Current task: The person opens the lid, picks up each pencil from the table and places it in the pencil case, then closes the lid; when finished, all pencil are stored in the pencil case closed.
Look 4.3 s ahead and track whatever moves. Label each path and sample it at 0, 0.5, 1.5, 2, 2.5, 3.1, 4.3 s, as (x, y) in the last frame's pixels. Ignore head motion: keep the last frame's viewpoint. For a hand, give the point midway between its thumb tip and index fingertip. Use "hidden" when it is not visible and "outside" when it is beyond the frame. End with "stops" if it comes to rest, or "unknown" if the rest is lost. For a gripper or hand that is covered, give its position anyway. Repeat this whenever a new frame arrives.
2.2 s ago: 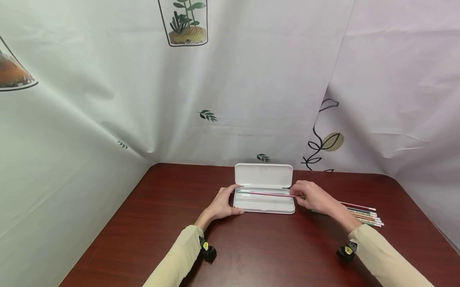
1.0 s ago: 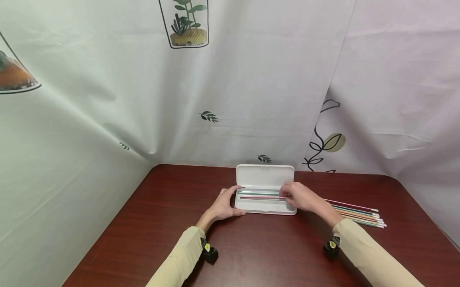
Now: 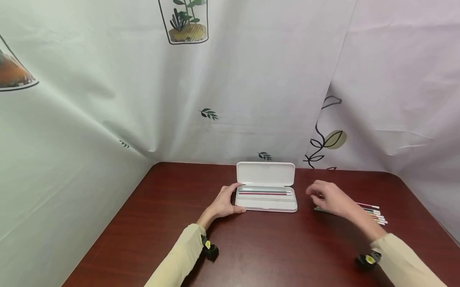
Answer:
teal pencil: (350, 217) (350, 217) (350, 217) (345, 219) (345, 218) (333, 207) (303, 194)
right hand: (308, 198) (361, 222) (367, 227) (369, 229) (367, 228) (356, 217) (322, 200)

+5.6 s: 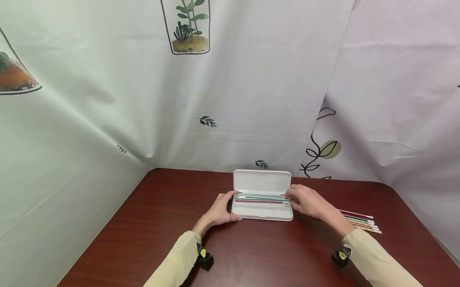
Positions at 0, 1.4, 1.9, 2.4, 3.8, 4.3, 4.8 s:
teal pencil: (269, 198) (260, 203) stops
orange pencil: (363, 228) (363, 228) (363, 228) (363, 228) (363, 228) (363, 228) (336, 220)
right hand: (289, 204) (275, 206) (275, 205) (299, 205) (362, 234) stops

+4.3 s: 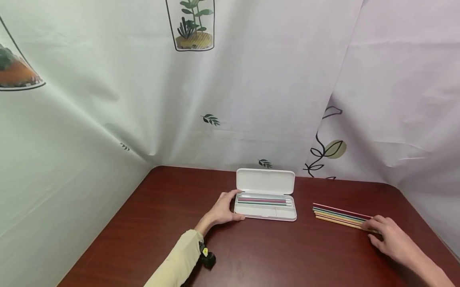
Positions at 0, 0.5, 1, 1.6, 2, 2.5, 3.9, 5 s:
orange pencil: (347, 224) (349, 225) (347, 223) (346, 221) (341, 218) (325, 211) (286, 201) (265, 200)
right hand: (367, 237) (367, 236) (365, 233) (364, 233) (358, 228) (341, 219) (304, 207) (283, 204)

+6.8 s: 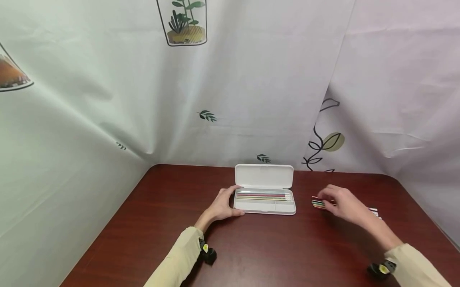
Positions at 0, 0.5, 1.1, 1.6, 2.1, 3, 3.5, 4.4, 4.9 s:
bright red pencil: (321, 208) (321, 208) (321, 208) (321, 208) (321, 208) (346, 218) (345, 218) (332, 204) (313, 198)
right hand: (321, 203) (360, 217) (373, 225) (376, 226) (375, 226) (374, 227) (372, 229) (357, 214) (337, 205)

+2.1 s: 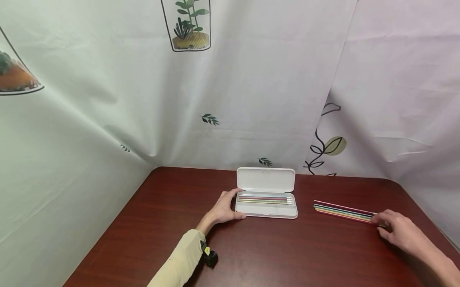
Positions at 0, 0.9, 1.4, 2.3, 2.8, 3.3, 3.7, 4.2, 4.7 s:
bright red pencil: (347, 218) (347, 219) (345, 220) (333, 205) (315, 200) (299, 196) (291, 193) (279, 193) (271, 195)
right hand: (377, 230) (376, 231) (374, 233) (359, 218) (339, 209) (323, 204) (314, 201) (303, 199) (294, 201)

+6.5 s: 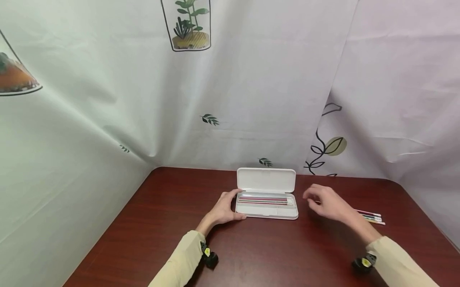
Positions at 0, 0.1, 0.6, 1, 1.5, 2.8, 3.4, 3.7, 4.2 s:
yellow pencil: (374, 222) (374, 222) (374, 222) (374, 222) (374, 222) (344, 217) stops
right hand: (306, 203) (312, 204) (353, 216) (368, 223) (375, 227) (376, 228) stops

